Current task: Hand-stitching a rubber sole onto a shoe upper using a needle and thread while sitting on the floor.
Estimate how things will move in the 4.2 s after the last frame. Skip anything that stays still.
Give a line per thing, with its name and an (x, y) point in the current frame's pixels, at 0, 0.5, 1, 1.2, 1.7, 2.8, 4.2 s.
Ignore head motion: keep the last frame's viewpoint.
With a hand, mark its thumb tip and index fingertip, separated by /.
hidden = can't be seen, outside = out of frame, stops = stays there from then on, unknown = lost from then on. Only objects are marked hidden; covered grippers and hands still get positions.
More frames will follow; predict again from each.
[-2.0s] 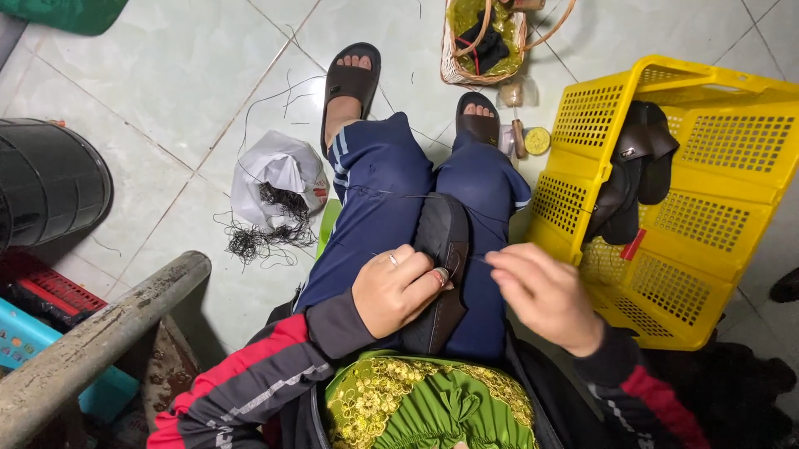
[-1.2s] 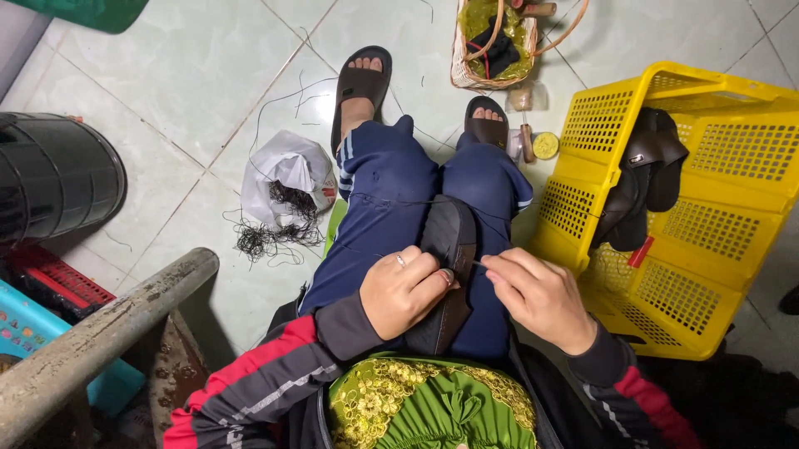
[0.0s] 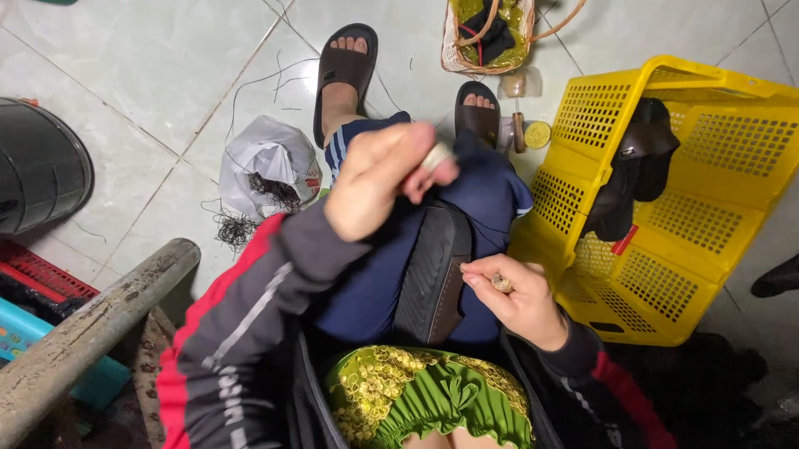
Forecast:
wooden-handled stitching awl: (499, 283) (499, 261) (486, 257) (479, 256) (478, 253) (553, 247) (501, 266)
black stitching thread: (447, 237) hidden hidden hidden hidden (494, 246) hidden
left hand: (426, 126)/(452, 171) (422, 272)/(415, 242) (444, 266)/(431, 238) (443, 265)/(427, 229) (427, 263)/(422, 232) (455, 265)/(434, 253) (451, 267)/(442, 233)
right hand: (472, 277)/(465, 271) (492, 256)/(465, 240) (484, 257)/(459, 238) (467, 257)/(461, 243) (460, 254)/(459, 233) (571, 255)/(558, 234) (503, 263)/(472, 246)

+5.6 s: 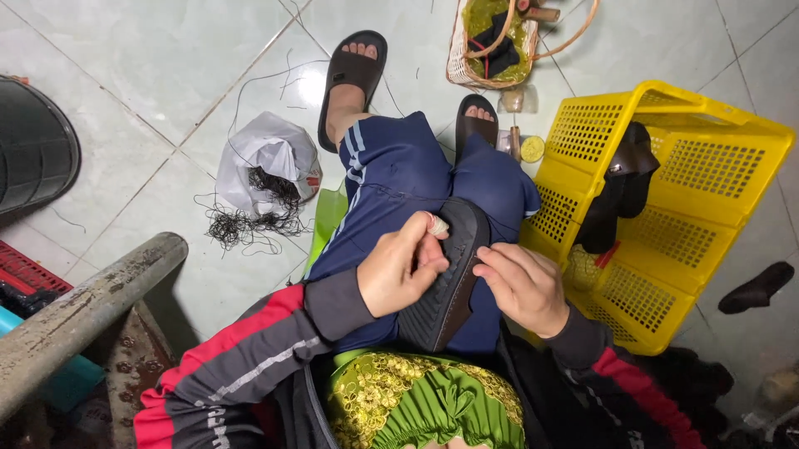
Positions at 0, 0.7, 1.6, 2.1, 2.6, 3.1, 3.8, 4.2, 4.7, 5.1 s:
brown sandal with black rubber sole: (449, 274) (470, 272) stops
wooden-handled stitching awl: (493, 267) (499, 304) (509, 318) (523, 323) (541, 317) hidden hidden (530, 300) (522, 271) (517, 272)
red thread snips: hidden hidden (559, 282) (559, 282) (559, 282) (559, 282) (595, 279) (584, 283) (554, 256) (539, 255)
black stitching thread: hidden (507, 243) (396, 223) (430, 239) (471, 258) (409, 226) hidden hidden (462, 236) (416, 231)
left hand: (444, 263)/(441, 234) (477, 289)/(445, 278) (286, 185)/(278, 178) (446, 301)/(448, 312) (380, 269)/(397, 276) (317, 199)/(293, 165) (500, 256)/(489, 257) (515, 252)/(506, 247) (480, 272)/(470, 264) (501, 287)/(481, 274)
right hand: (478, 264)/(477, 245) (502, 307)/(474, 290) (498, 315)/(494, 322) (504, 311)/(496, 295) (519, 301)/(512, 284) (546, 267)/(546, 265) (560, 283)/(558, 262) (543, 278)/(539, 254) (479, 252)/(497, 227) (477, 252)/(486, 236)

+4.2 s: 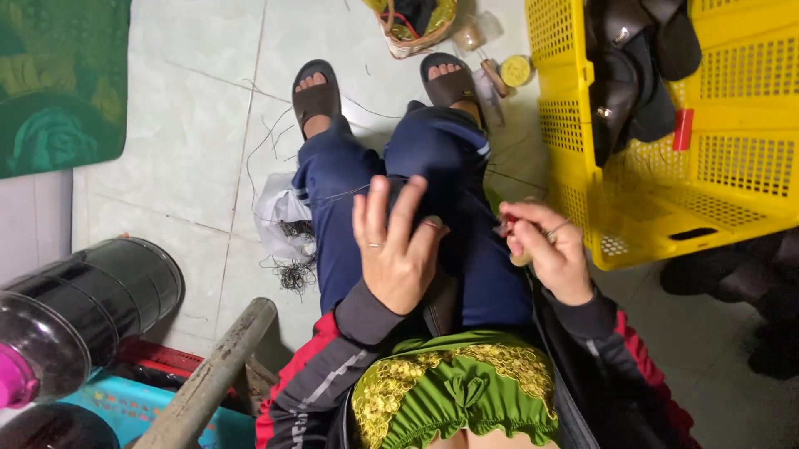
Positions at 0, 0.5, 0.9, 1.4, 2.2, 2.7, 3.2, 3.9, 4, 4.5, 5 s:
brown sandal with black rubber sole: (439, 274) (439, 274) (439, 274) (439, 274) (439, 274) (439, 274) (439, 274) (396, 237) (394, 231) (385, 256) (424, 247)
wooden-handled stitching awl: (519, 256) (465, 236) (465, 239) hidden hidden hidden hidden hidden hidden (487, 281) (499, 302)
red thread snips: (509, 226) (404, 227) (391, 232) (334, 263) (250, 298) (483, 198) (508, 218) (520, 238) stops
black stitching thread: hidden (381, 231) (342, 244) (367, 236) (365, 241) hidden hidden hidden hidden hidden hidden
left hand: (449, 221)/(437, 220) (408, 257)/(404, 252) (436, 263)/(422, 257) (342, 250)/(347, 256) (364, 250)/(358, 255) (231, 203)/(211, 186) (270, 236)/(260, 210) (437, 293)/(366, 254) (431, 293)/(359, 229) (319, 284)/(349, 263) (368, 268)/(396, 252)
right hand: (524, 227)/(510, 204) (421, 235)/(418, 206) (423, 234)/(420, 217) (418, 230)/(415, 213) (373, 208)/(382, 214) (507, 198)/(511, 166) (511, 220)/(505, 218) (528, 210)/(531, 181) (541, 210)/(547, 180) (464, 276)/(464, 215) (462, 296)/(483, 240)

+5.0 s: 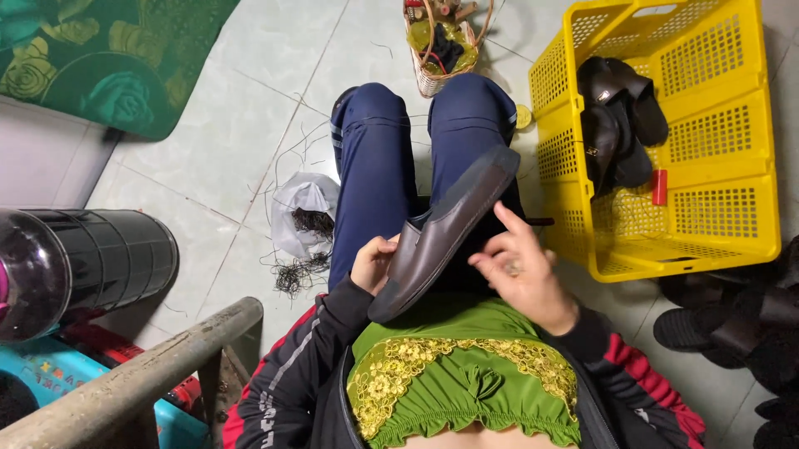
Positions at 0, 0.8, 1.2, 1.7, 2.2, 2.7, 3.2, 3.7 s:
brown sandal with black rubber sole: (443, 234) (443, 225) (451, 220) (441, 213) (437, 221) (435, 211) (431, 209) (434, 217)
wooden-handled stitching awl: (512, 267) (504, 240) (508, 241) (470, 216) (506, 217) (509, 118) hidden hidden
black stitching thread: (380, 140) (380, 140) (380, 140) (380, 140) (380, 140) (447, 125) (445, 123) (426, 201)
left hand: (391, 246)/(418, 236) (438, 306)/(426, 241) (445, 300)/(437, 241) (453, 293)/(424, 220) (450, 301)/(436, 240) (440, 265)/(439, 249) (463, 258)/(455, 247) (429, 244)/(419, 211)
right hand: (477, 261)/(500, 205) (462, 247)/(475, 196) (464, 246)/(482, 194) (438, 215)/(455, 179) (474, 213)/(469, 205) (485, 113)/(482, 112) (490, 120)/(478, 117) (445, 204)/(437, 206)

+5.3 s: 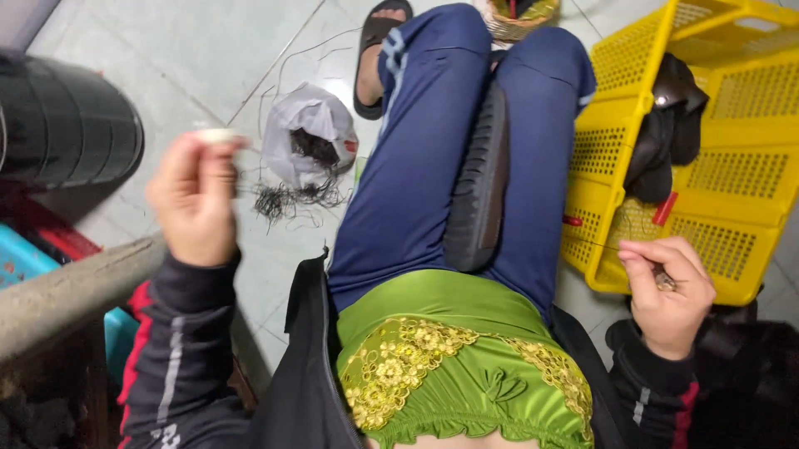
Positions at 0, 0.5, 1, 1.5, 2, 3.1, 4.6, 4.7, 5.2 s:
brown sandal with black rubber sole: (478, 178) (478, 178) (478, 178) (478, 178) (478, 178) (489, 171) (497, 164) stops
wooden-handled stitching awl: (663, 279) (753, 278) outside (637, 263) (665, 267) (528, 261) (514, 259) (515, 254) (535, 244)
black stitching thread: (531, 227) (457, 194) (448, 204) (502, 193) (555, 229) hidden hidden (494, 241) (505, 221)
right hand: (624, 254)/(628, 245) (712, 251)/(718, 246) (771, 247)/(776, 250) (583, 238)/(587, 223) (596, 234)/(610, 220) (509, 268)/(497, 239) (501, 269)/(490, 275) (515, 268)/(502, 271) (507, 243)/(507, 224)

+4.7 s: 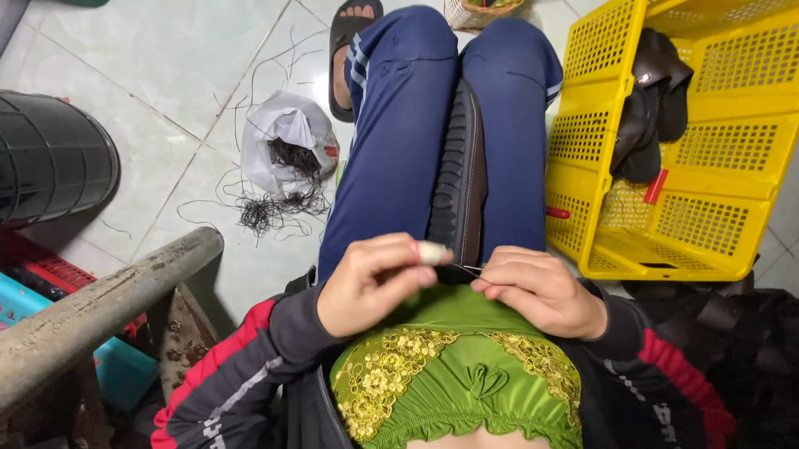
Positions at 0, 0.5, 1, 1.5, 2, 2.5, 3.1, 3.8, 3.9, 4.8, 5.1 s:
brown sandal with black rubber sole: (459, 178) (459, 178) (459, 178) (459, 178) (459, 178) (459, 178) (467, 156) (460, 166) (458, 169) (463, 170) (456, 172)
wooden-handled stitching awl: (487, 272) (508, 260) (512, 257) (484, 263) (524, 256) hidden hidden (504, 261) (504, 264) (495, 264) (497, 266)
black stitching thread: (462, 266) (472, 241) (488, 257) (440, 257) (468, 253) (530, 217) (463, 239) hidden hidden hidden hidden
left hand: (435, 276)/(442, 269) (442, 254)/(462, 229) (475, 293)/(485, 287) (425, 256)/(422, 243) (437, 253)/(434, 238) (421, 250)/(422, 239) (436, 248)/(442, 208) (459, 270)/(451, 189) (457, 274)/(448, 191) (467, 285)/(453, 210) (459, 288)/(446, 213)
right hand: (487, 288)/(474, 291) (479, 260)/(477, 241) (485, 250)/(490, 228) (474, 265)/(468, 246) (533, 259)/(497, 230) outside (653, 209)/(655, 208) (495, 267)/(470, 246) (500, 269)/(469, 245) (487, 280)/(472, 252) (490, 275)/(466, 252)

